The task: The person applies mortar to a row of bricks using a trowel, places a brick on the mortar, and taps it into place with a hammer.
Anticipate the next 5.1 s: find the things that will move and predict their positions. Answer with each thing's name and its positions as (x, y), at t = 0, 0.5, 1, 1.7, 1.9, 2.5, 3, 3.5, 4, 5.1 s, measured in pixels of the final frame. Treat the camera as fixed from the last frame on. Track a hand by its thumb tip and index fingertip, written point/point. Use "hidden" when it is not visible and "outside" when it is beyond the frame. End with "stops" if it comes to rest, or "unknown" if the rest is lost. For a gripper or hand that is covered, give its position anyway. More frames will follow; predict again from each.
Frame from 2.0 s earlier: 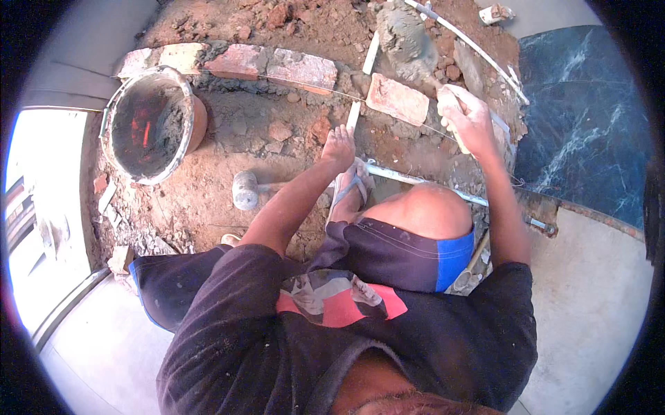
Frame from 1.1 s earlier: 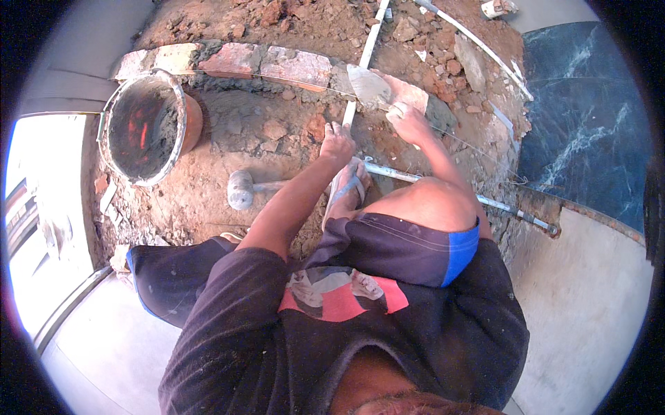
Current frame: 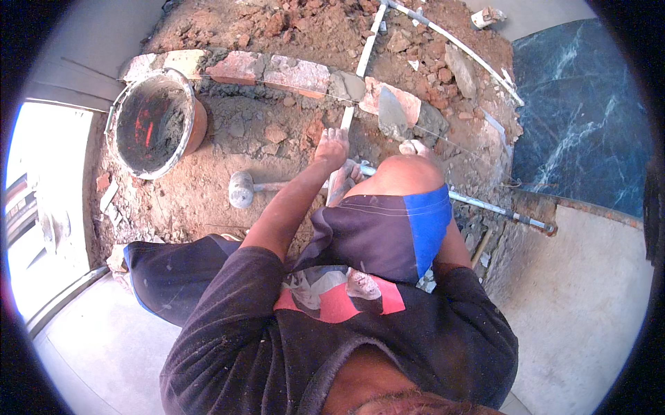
pointed metal trowel with pale handle: (395, 121) (392, 127) (355, 107) (357, 99) (359, 97) (366, 94) (348, 99) (405, 108) (386, 132) (170, 119)
left hand: (343, 145)/(342, 130) (343, 148)/(341, 135) (321, 152)/(319, 134) (320, 161)/(320, 142) (320, 165)/(320, 148) (318, 164)/(315, 144) (322, 162)/(320, 145) (330, 168)/(332, 154) (331, 170)/(333, 156) (132, 205)/(133, 203)
right hand: (403, 146)/(407, 143) (398, 155)/(400, 156) (362, 125)/(360, 136) (359, 110)/(351, 119) (364, 110)/(355, 118) (379, 112)/(369, 118) (357, 120)/(356, 119) (410, 134)/(413, 135) (391, 162)/(397, 157) (199, 92)/(199, 82)

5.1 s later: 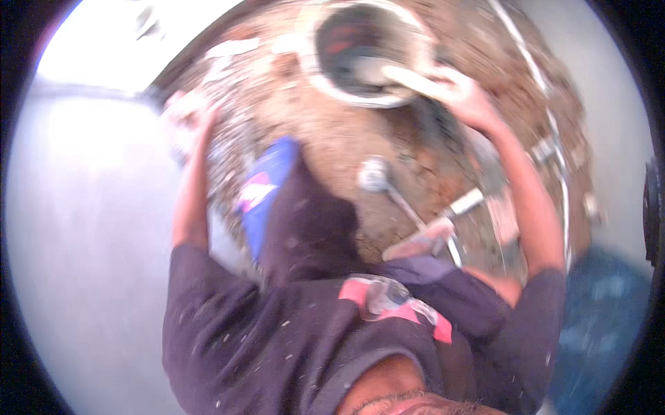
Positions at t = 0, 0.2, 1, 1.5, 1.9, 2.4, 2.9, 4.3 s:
flat whitish concrete slab: hidden hidden (392, 332) (392, 332) (392, 332) (377, 338) (389, 331) (454, 279)
left hand: (259, 85)/(258, 84) (226, 91)/(223, 90) (286, 70)/(278, 72) (323, 94)/(315, 93) (371, 89)/(370, 79) (431, 178)/(433, 168) (435, 222)/(444, 222) (441, 221)/(443, 219)
right hand: (448, 96)/(447, 85) (454, 123)/(459, 112) (476, 267)/(478, 266) (460, 327)/(459, 328) (448, 343)/(446, 342) (387, 331)/(381, 328) (370, 346)/(365, 338) (464, 294)/(459, 293)

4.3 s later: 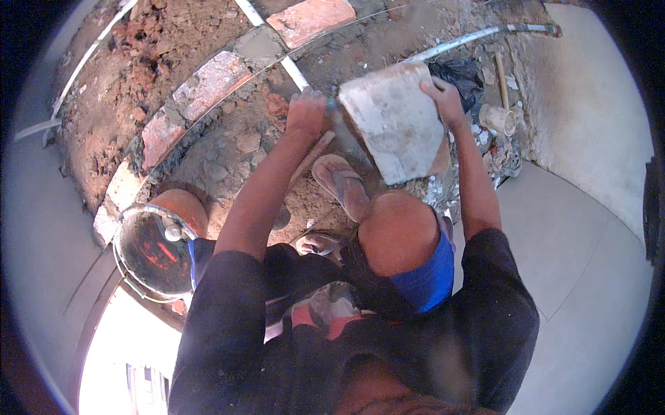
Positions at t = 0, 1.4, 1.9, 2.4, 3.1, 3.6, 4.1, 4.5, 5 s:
pointed metal trowel with pale handle: (169, 232) (169, 232) (169, 232) (169, 232) (169, 235) (199, 184) (284, 103) (281, 106) (280, 60)
flat whitish concrete slab: (395, 122) (380, 95) (384, 101) stops
left hand: (322, 108)/(321, 103) (324, 113)/(319, 98) (304, 84)/(289, 77) (167, 130)/(161, 131) (124, 311)/(121, 305) (108, 292)/(104, 288) (99, 284)/(94, 278) (103, 294)/(98, 288) (107, 295)/(98, 285)
right hand: (423, 85)/(420, 84) (371, 56)/(388, 38) (378, 66)/(390, 50) (361, 54)/(362, 41) (176, 225)/(169, 217) (244, 187)/(248, 175) (294, 115)/(296, 125) (287, 131)/(288, 140) (255, 112)/(256, 113)

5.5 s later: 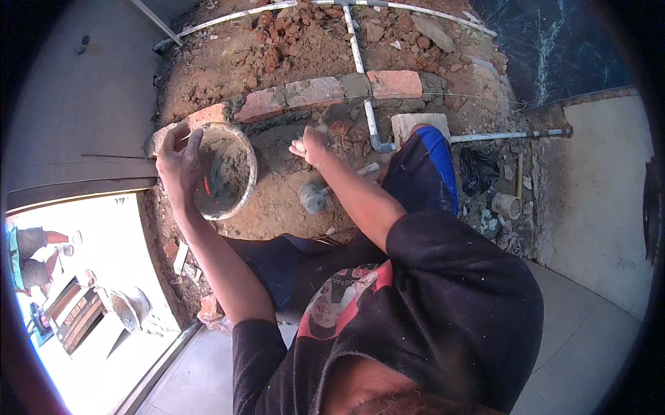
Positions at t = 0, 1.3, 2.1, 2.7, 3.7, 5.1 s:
pointed metal trowel with pale handle: (327, 117) (385, 88) (440, 47) (415, 52) (384, 76) (299, 105)
orange mortar bucket with wire handle: (219, 171) (219, 171) (219, 171) (219, 171) (219, 171) (280, 131)
left hand: (197, 131)/(185, 127) (159, 147)/(151, 149) (182, 187)/(159, 196) (370, 89)/(371, 75) (359, 100)/(359, 83) (255, 153)/(235, 136)
right hand: (304, 129)/(302, 131) (403, 110)/(407, 104) (460, 83)/(461, 90) (434, 76)/(436, 77) (422, 94)/(419, 92) (352, 107)/(341, 95)

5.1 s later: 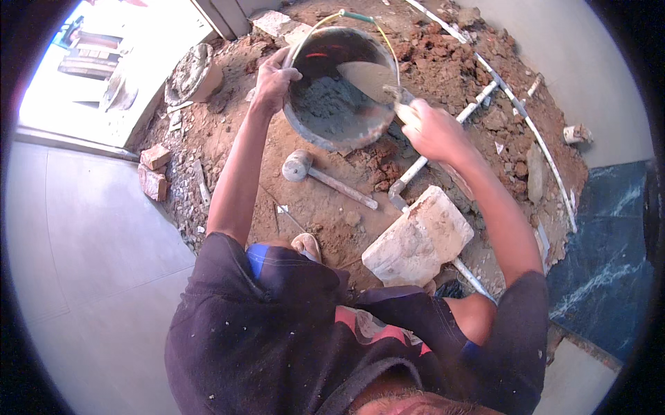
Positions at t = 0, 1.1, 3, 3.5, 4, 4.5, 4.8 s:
pointed metal trowel with pale handle: (374, 83) (377, 160) (407, 145) (410, 156) (368, 187) (402, 171) (505, 208)
orange mortar bucket with wire handle: (340, 88) (382, 151) (372, 151) (378, 160) (378, 162) (356, 135) (352, 134)
left hand: (300, 76)/(304, 50) (354, 132)/(365, 107) (346, 144)/(342, 121) (361, 162)/(362, 135) (354, 157)/(349, 133) (324, 128)/(317, 108) (319, 122)/(313, 104)
right hand: (411, 128)/(414, 112) (404, 187)/(401, 181) (424, 170)/(421, 156) (422, 178)/(425, 173) (379, 206)/(382, 198) (434, 223)/(438, 209) (512, 256)/(512, 243)

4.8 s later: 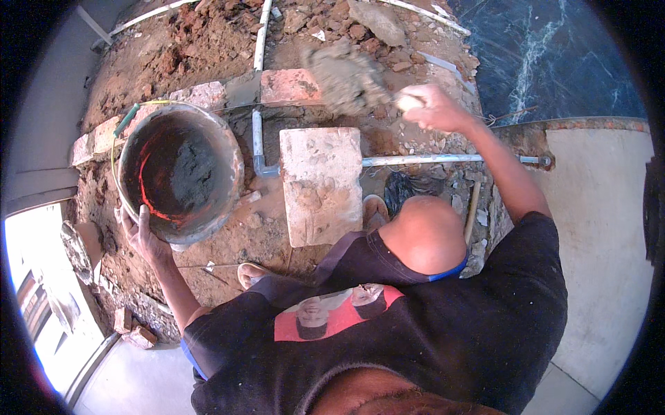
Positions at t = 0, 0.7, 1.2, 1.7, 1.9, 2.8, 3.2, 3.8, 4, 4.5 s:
pointed metal trowel with pale handle: (356, 83) (352, 60) (199, 150) (203, 178) (198, 151) (228, 157) (230, 149) (218, 174) (205, 122) (220, 186)
orange mortar bucket with wire handle: (181, 173) (185, 165) (188, 169) (192, 177) (194, 175) (197, 181) (202, 173) (183, 174) (179, 179) (165, 197)
left hand: (143, 206)/(132, 196) (150, 191)/(139, 181) (157, 189)/(142, 174) (160, 194)/(147, 177) (167, 189)/(153, 170) (180, 190)/(166, 179) (185, 178)/(172, 175) (164, 190)/(158, 193) (170, 197)/(164, 199) (164, 215)/(151, 217)
right hand: (407, 117)/(399, 104) (381, 95)/(379, 70) (220, 152)/(219, 149) (237, 179)/(239, 178) (223, 151)/(222, 147) (256, 150)/(249, 144) (255, 152)/(248, 143) (248, 166)/(247, 160) (231, 139)/(231, 132) (233, 200)/(223, 189)

